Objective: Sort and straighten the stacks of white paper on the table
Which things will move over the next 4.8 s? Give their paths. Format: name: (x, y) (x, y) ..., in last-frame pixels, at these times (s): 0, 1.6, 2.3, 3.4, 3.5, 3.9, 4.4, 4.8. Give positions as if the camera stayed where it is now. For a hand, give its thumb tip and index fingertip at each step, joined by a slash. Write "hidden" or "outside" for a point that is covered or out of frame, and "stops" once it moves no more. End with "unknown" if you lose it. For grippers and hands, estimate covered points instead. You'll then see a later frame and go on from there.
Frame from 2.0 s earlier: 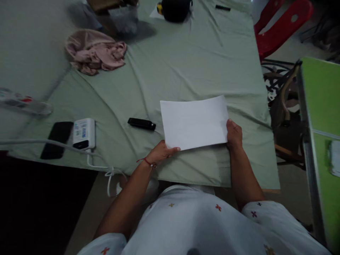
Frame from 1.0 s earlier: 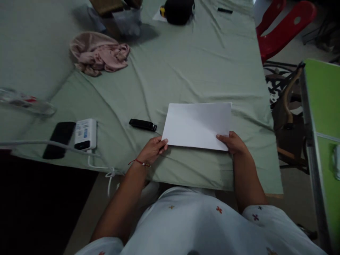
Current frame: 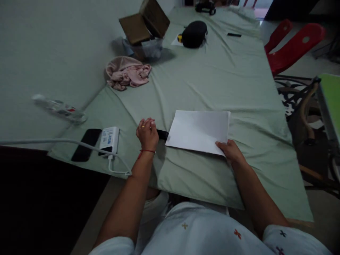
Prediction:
stack of white paper: (199, 132) (214, 136) (213, 135) (215, 132) (216, 133) (213, 134) (217, 132) (218, 130)
right hand: (215, 143)/(215, 143) (234, 145)/(236, 148) (238, 139)/(236, 139) (241, 138)/(239, 137) (241, 138)/(239, 137) (239, 139)/(238, 137) (242, 138)/(241, 136) (243, 138)/(242, 135)

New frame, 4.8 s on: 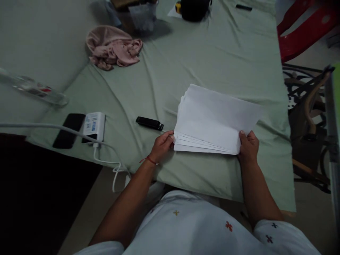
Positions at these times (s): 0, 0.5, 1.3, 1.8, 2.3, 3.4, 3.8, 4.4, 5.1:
stack of white paper: (214, 122) (215, 121) (214, 122) (213, 123) (212, 124) (211, 126) (209, 128) stops
left hand: (176, 137)/(176, 137) (181, 140)/(178, 145) (178, 139)/(175, 136) (176, 137)/(171, 133) (176, 137)/(173, 135) (172, 135)/(171, 132) (175, 136)/(172, 131) (175, 137)/(170, 132) (174, 137)/(170, 135)

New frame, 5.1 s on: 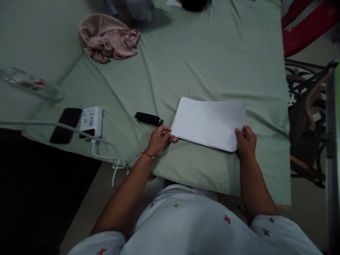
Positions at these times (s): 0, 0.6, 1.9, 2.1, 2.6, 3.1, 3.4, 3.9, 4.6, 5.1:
left hand: (173, 133)/(169, 131) (173, 132)/(168, 131) (176, 135)/(174, 134) (176, 135)/(174, 133) (175, 135)/(174, 133) (175, 136)/(176, 132) (176, 136)/(177, 132) (176, 136)/(178, 132) (177, 130)/(174, 134) (176, 130)/(175, 135)
right hand: (235, 129)/(237, 130) (238, 128)/(239, 128) (238, 128)/(240, 128) (240, 128)/(242, 128) (240, 127)/(244, 133) (239, 129)/(242, 131) (237, 131)/(241, 131) (237, 130)/(240, 131) (236, 130)/(238, 131) (235, 129)/(238, 128)

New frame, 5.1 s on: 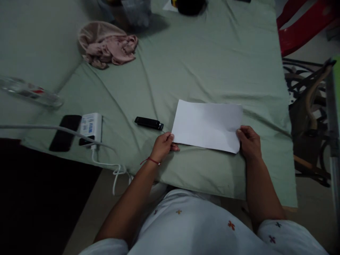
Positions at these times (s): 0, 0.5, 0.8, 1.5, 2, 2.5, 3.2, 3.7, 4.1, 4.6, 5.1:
stack of white paper: (208, 126) (207, 126) (212, 123) (208, 142) (213, 127) (210, 126) (205, 128) (205, 127) (195, 120) (195, 115) (194, 115)
left hand: (177, 133)/(175, 138) (177, 135)/(176, 140) (179, 133)/(175, 129) (182, 142)/(179, 138) (187, 141)/(183, 144) (192, 150)/(186, 148) (187, 144)/(182, 146) (177, 140)/(172, 143) (160, 136)/(155, 133) (151, 135)/(153, 119) (153, 140)/(158, 121)
right hand: (236, 131)/(239, 129) (231, 138)/(229, 134) (237, 136)/(235, 131) (233, 144)/(230, 140) (232, 137)/(234, 134) (235, 132)/(234, 135) (228, 140)/(231, 146) (223, 143)/(228, 146) (214, 136)/(219, 139) (211, 132)/(215, 135) (210, 131)/(213, 133)

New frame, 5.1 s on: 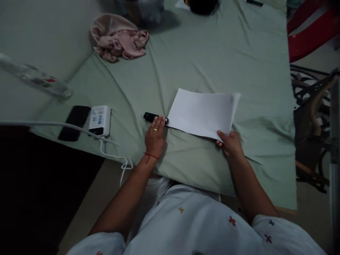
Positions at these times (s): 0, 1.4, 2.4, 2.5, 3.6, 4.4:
stack of white paper: (202, 114) (206, 129) (214, 126) (215, 125) (219, 122) (219, 122)
left hand: (160, 136)/(166, 118) (182, 137)/(178, 145) (182, 137)/(178, 141) (181, 137)/(178, 142) (182, 140)/(180, 139) (182, 137)/(173, 135)
right hand: (217, 131)/(219, 133) (233, 135)/(230, 135) (239, 132)/(237, 135) (240, 131)/(238, 135) (244, 130)/(241, 132) (243, 131)/(241, 132)

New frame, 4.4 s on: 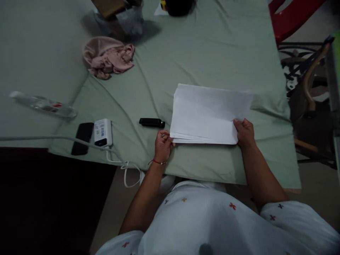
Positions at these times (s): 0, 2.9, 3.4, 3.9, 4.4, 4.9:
stack of white paper: (208, 115) (213, 120) (213, 120) (212, 120) (208, 125) (210, 121)
left hand: (175, 135)/(167, 135) (94, 137)/(67, 135) (96, 136)/(68, 133) unknown

